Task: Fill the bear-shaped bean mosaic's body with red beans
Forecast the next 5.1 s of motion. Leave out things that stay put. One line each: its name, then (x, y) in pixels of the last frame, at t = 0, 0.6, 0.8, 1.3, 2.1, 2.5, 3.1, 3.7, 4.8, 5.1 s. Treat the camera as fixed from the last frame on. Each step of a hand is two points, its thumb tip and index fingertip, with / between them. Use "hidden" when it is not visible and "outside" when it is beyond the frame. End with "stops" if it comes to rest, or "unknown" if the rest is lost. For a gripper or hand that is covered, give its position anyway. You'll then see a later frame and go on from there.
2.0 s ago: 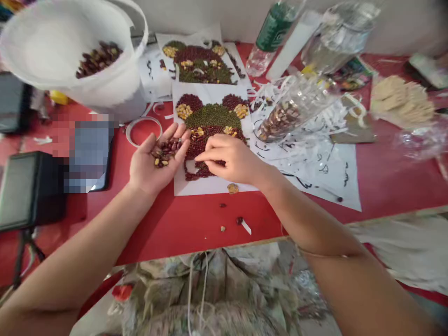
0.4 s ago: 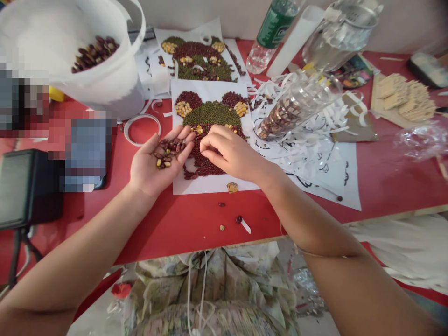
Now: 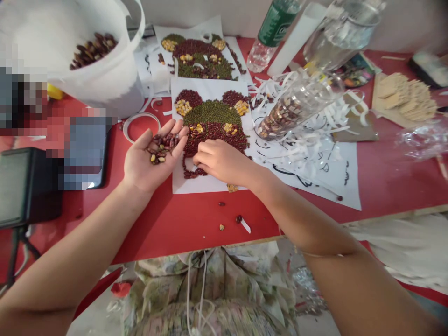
handful of mixed red beans: (162, 147) (165, 149) (176, 157) (181, 168) (162, 147) (164, 149) (164, 149) (164, 150) (177, 168) (178, 169)
left hand: (152, 130)/(171, 120) (156, 131)/(174, 121) (166, 137)/(186, 128) (178, 149)/(188, 146) (153, 129)/(171, 119) (155, 129)/(174, 121) (155, 130)/(174, 122) (156, 132)/(175, 122) (174, 145)/(184, 145) (177, 150)/(181, 151)
right hand: (197, 163)/(197, 166) (201, 165)/(199, 172) (200, 153)/(193, 162) (189, 165)/(186, 168) (197, 161)/(196, 165) (199, 167)/(197, 171) (213, 177)/(200, 168) (210, 185)/(198, 172) (176, 177)/(175, 171) (187, 165)/(180, 169)

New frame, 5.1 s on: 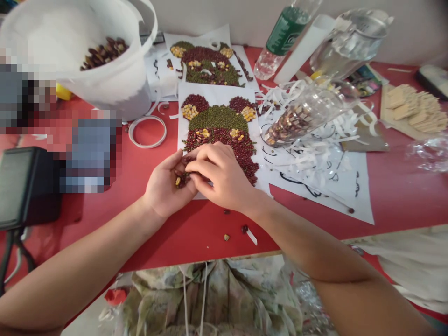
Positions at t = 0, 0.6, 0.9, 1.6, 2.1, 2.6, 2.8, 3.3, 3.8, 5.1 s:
handful of mixed red beans: (183, 174) (183, 175) (174, 155) (173, 153) (175, 154) (188, 169) (195, 174) (189, 172) (188, 179) (171, 156)
left hand: (182, 154)/(187, 156) (183, 155)/(191, 157) (167, 137)/(186, 128) (164, 137)/(183, 128) (165, 138)/(184, 128) (183, 150)/(206, 143) (189, 155)/(206, 148) (185, 153)/(205, 141) (188, 158)/(186, 169) (164, 140)/(177, 129)
right hand: (193, 170)/(184, 174) (187, 173)/(186, 177) (208, 155)/(203, 159) (201, 169)/(203, 177) (207, 175)/(206, 179) (208, 162)/(202, 169) (215, 159)/(205, 165) (211, 167)/(200, 172) (195, 180)/(195, 184) (204, 173)/(201, 175)

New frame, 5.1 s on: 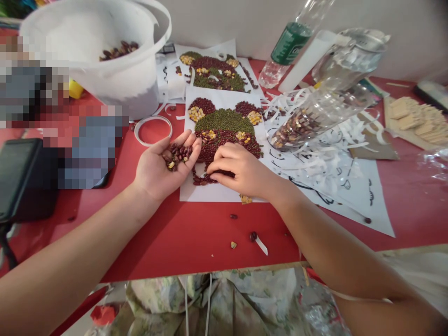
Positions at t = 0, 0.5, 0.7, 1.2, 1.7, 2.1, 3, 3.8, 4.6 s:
handful of mixed red beans: (176, 156) (176, 155) (177, 155) (177, 156) (187, 163) (189, 170) (198, 174) (172, 148) (176, 151)
left hand: (170, 139)/(184, 128) (169, 139)/(184, 128) (169, 138)/(184, 128) (169, 139)/(184, 129) (179, 145)/(198, 135) (188, 148)/(210, 141) (191, 153)/(206, 150) (163, 133)/(176, 121) (165, 137)/(179, 125)
right hand: (209, 174)/(207, 176) (206, 173)/(202, 157) (205, 175)/(200, 156) (208, 169)/(200, 140) (221, 154)/(207, 156) (190, 184)/(190, 184) (196, 173)/(192, 181) (202, 169)/(199, 175) (208, 176)/(201, 182)

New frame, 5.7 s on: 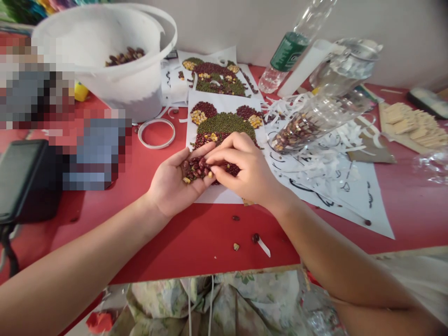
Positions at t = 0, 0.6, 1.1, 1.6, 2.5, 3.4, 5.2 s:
clear plastic jar of beans: (314, 123) (314, 123) (314, 123) (314, 123) (249, 138) (255, 142) (325, 115)
handful of mixed red beans: (196, 170) (195, 170) (193, 171) (189, 164) (211, 119) (266, 125) hidden
left hand: (190, 150)/(211, 143) (191, 146)/(211, 136) (190, 149)/(212, 140) (183, 144)/(200, 135) (186, 93)/(220, 81) (205, 29)/(269, 44) (126, 56)/(108, 57)
right hand: (214, 163)/(207, 167) (218, 160)/(202, 164) (210, 169)/(201, 172) (339, 118)/outside (243, 155)/(248, 106) (248, 160)/(254, 108) (296, 133)/(346, 93)

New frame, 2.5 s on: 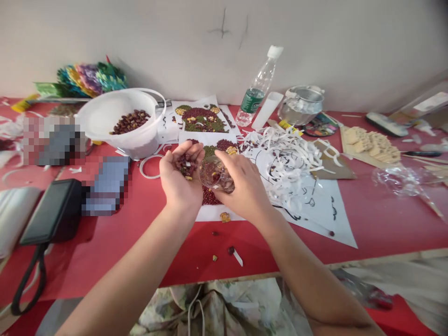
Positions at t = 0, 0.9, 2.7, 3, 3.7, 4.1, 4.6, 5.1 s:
clear plastic jar of beans: (216, 174) (219, 177) (275, 151) stops
handful of mixed red beans: (187, 165) (212, 175) hidden hidden hidden hidden hidden hidden
handful of red and yellow beans: hidden hidden hidden hidden hidden (207, 189) (208, 192) (203, 198)
left hand: (171, 150)/(189, 146) (171, 139)/(208, 135) (135, 114)/(123, 117) (134, 117)/(131, 118) unknown
right hand: (217, 183)/(214, 153) (220, 188)/(215, 156) (261, 163)/(288, 135) (265, 162)/(300, 133) (286, 165)/(298, 148) (215, 193)/(215, 174) (221, 192)/(223, 170) (216, 197)/(213, 195)

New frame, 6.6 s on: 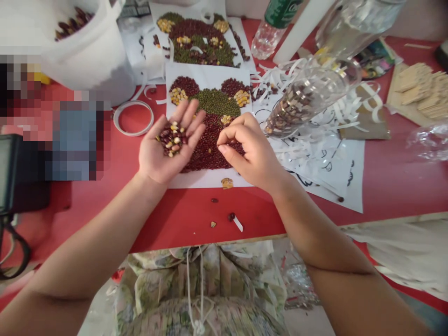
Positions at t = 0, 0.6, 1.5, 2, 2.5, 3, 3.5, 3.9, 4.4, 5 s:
handful of red and yellow beans: (171, 138) (157, 126) (159, 131) (183, 140) (196, 149) (201, 149) (210, 142) (210, 142) (209, 145) (208, 146)
left hand: (168, 116)/(182, 97) (151, 102)/(163, 87) (155, 107)/(170, 96) (166, 106)/(184, 111) (196, 120)/(168, 59) (195, 110)/(192, 50) (156, 80)/(161, 73) (110, 121)/(67, 107) (114, 117)/(77, 106) (156, 120)/(182, 112)
right hand: (221, 147)/(217, 150) (191, 147)/(190, 152) (193, 153)/(193, 160) (198, 122)/(187, 123) (192, 126)/(186, 127) (194, 126)/(192, 121) (214, 121)/(215, 105) (215, 120)/(216, 104) (214, 121)/(213, 107) (214, 121)/(210, 110)

